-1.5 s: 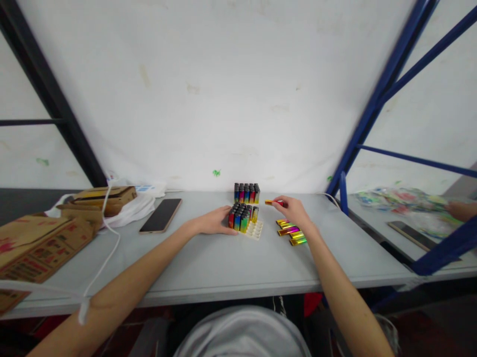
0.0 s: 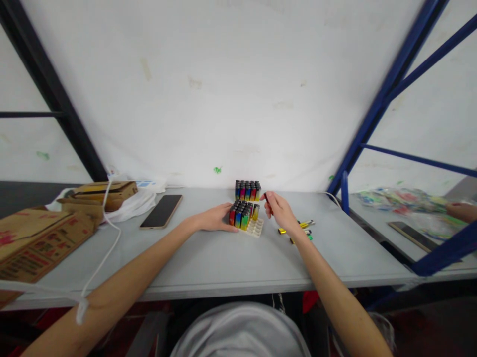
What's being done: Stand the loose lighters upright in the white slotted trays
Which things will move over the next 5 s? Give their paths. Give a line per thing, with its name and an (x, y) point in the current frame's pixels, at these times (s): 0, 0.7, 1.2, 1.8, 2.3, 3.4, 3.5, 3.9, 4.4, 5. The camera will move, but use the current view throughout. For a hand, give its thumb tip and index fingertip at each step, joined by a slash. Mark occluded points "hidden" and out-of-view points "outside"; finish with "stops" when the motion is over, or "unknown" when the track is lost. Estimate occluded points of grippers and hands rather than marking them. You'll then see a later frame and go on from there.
red and gold lighter: (266, 209) (256, 213) stops
magenta and gold lighter: (285, 220) (285, 220) (285, 220) (285, 220) (285, 218) (276, 199) (275, 199) (279, 203) (274, 204) (269, 205)

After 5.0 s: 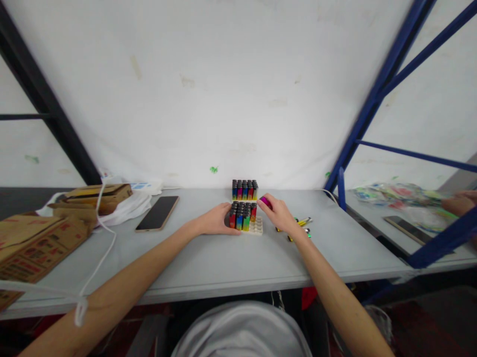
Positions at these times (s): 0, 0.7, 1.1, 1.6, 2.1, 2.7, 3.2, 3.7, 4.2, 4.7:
magenta and gold lighter: (267, 203) (256, 215) stops
silver and gold lighter: (303, 222) (303, 222) (303, 222) (303, 222) (303, 222) (303, 222) (303, 221) (288, 203) (264, 201) (268, 203)
right hand: (258, 202)/(264, 209) (255, 210)/(256, 208) (253, 211)/(257, 208) (252, 211)/(255, 211) (251, 213)/(254, 213) (289, 208)/(287, 207) (306, 226)/(304, 222) (287, 203)/(287, 202) (259, 194)/(260, 203) (259, 199)/(270, 212)

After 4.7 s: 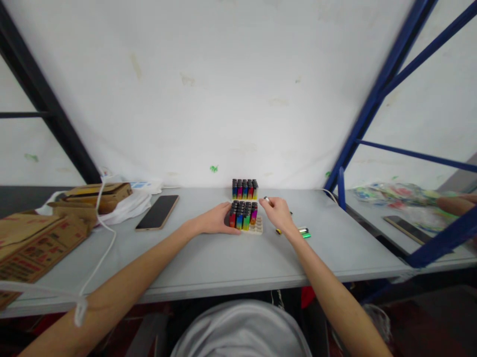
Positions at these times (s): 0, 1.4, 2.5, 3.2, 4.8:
silver and gold lighter: (268, 202) (254, 217) stops
right hand: (259, 198)/(270, 211) (252, 212)/(254, 212) (284, 206)/(283, 205) (288, 215)/(286, 211) unknown

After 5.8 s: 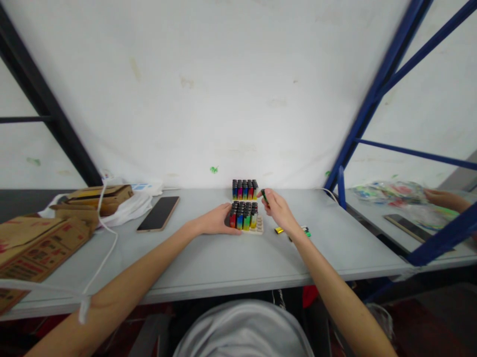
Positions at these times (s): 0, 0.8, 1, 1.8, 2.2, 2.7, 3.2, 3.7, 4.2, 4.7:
green and gold lighter: (260, 212) (255, 222) stops
magenta and gold lighter: (282, 229) (282, 229) (282, 229) (282, 229) (282, 226) (281, 215) (283, 198) (278, 194) (277, 202) (268, 207)

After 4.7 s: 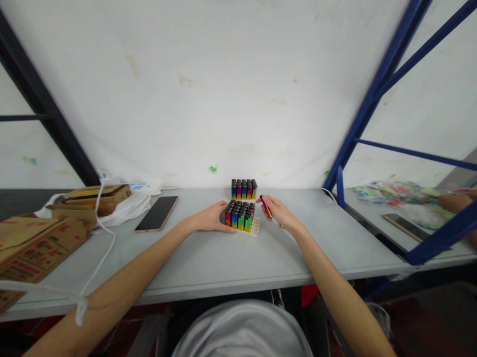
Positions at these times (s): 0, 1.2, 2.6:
magenta and gold lighter: (266, 207) (258, 213) (257, 212)
right hand: (260, 195)/(258, 204) (258, 216)/(259, 215) (265, 192)/(266, 196)

